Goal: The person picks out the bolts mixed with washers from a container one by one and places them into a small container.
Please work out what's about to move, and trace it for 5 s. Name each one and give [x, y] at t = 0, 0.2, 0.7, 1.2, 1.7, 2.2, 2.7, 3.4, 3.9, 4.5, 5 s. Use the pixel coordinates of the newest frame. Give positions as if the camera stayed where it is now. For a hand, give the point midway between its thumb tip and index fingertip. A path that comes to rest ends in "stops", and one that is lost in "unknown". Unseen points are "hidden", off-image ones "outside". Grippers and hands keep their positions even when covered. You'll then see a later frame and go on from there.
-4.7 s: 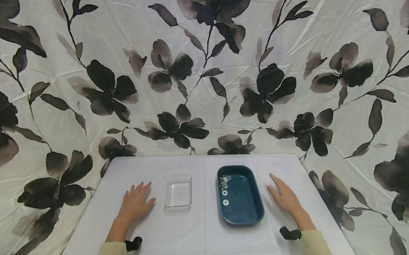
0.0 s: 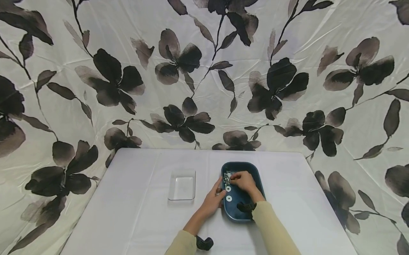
thin silver bolt: hidden hidden hidden [230, 175] [230, 167] [224, 162] [217, 162] [204, 165] [196, 169] [191, 172] [186, 175]
left hand: [217, 182] [218, 182] [217, 181] [217, 181] [216, 180] [211, 179] [182, 169] [167, 175] stops
right hand: [224, 179] [224, 178] [226, 175] [227, 173] [226, 167] [221, 163] [215, 163] [202, 165] [194, 169] [189, 171] [185, 175]

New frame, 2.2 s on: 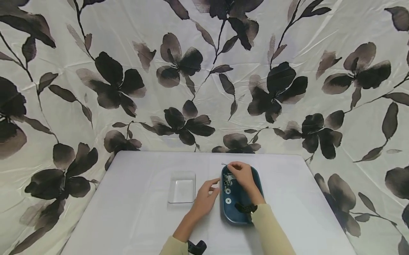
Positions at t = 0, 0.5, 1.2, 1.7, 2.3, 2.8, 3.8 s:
thin silver bolt: [224, 164] [218, 164] [205, 167] [197, 172] [191, 174] [187, 178] [183, 181]
left hand: [212, 181] [183, 172] [168, 177] stops
right hand: [222, 165] [215, 165] [203, 167] [194, 171] [189, 174] [186, 177] [181, 180]

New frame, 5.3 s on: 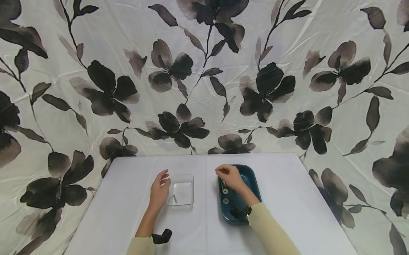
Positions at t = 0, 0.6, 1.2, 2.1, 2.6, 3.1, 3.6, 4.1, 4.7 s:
short silver hex bolt: hidden hidden hidden hidden hidden hidden [226, 177] [225, 170] [219, 161]
left hand: [163, 173] [179, 169] [196, 171] [212, 183] [214, 184] [214, 184] [213, 184] [213, 182] [189, 175]
right hand: [210, 171] [224, 172] [225, 176] [222, 179] [221, 182] [222, 181] [222, 178] [220, 170] [214, 161]

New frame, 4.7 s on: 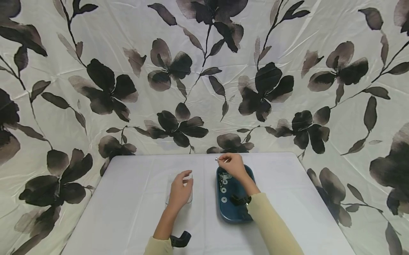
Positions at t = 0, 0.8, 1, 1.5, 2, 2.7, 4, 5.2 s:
short silver hex bolt: [217, 160] [204, 163] [199, 165] [189, 171] [183, 176] [179, 180] [180, 188] [180, 188]
left hand: [187, 173] [159, 183] [160, 183] [163, 185] stops
right hand: [213, 160] [199, 163] [194, 165] [185, 171] [179, 177] [175, 180] [175, 180] [209, 164]

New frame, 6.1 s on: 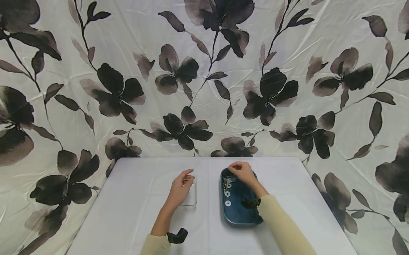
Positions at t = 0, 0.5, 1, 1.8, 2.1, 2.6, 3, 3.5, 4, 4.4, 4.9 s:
silver hex bolt: hidden hidden hidden hidden hidden hidden [228, 180] [229, 174] [227, 167] [222, 164] [217, 164]
left hand: [188, 172] [203, 175] [213, 181] [216, 184] [216, 185] [216, 185] [216, 185] [216, 184] [210, 177] [190, 165] [170, 167]
right hand: [223, 167] [223, 170] [226, 174] [224, 177] [224, 177] [222, 179] [223, 180] [224, 175] [222, 167] [218, 165] [213, 164]

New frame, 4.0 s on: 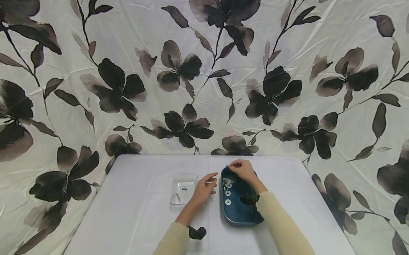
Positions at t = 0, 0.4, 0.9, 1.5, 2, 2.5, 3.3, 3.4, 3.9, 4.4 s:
silver hex bolt: [228, 166] [223, 163] [218, 163] [212, 166] [201, 171] [191, 176] [185, 180] [185, 180] [190, 188] [190, 188]
left hand: [211, 176] [191, 164] [171, 165] [167, 176] [170, 179] stops
right hand: [223, 166] [219, 164] [214, 163] [207, 165] [196, 171] [187, 176] [181, 180] [181, 180] [181, 179] [190, 175]

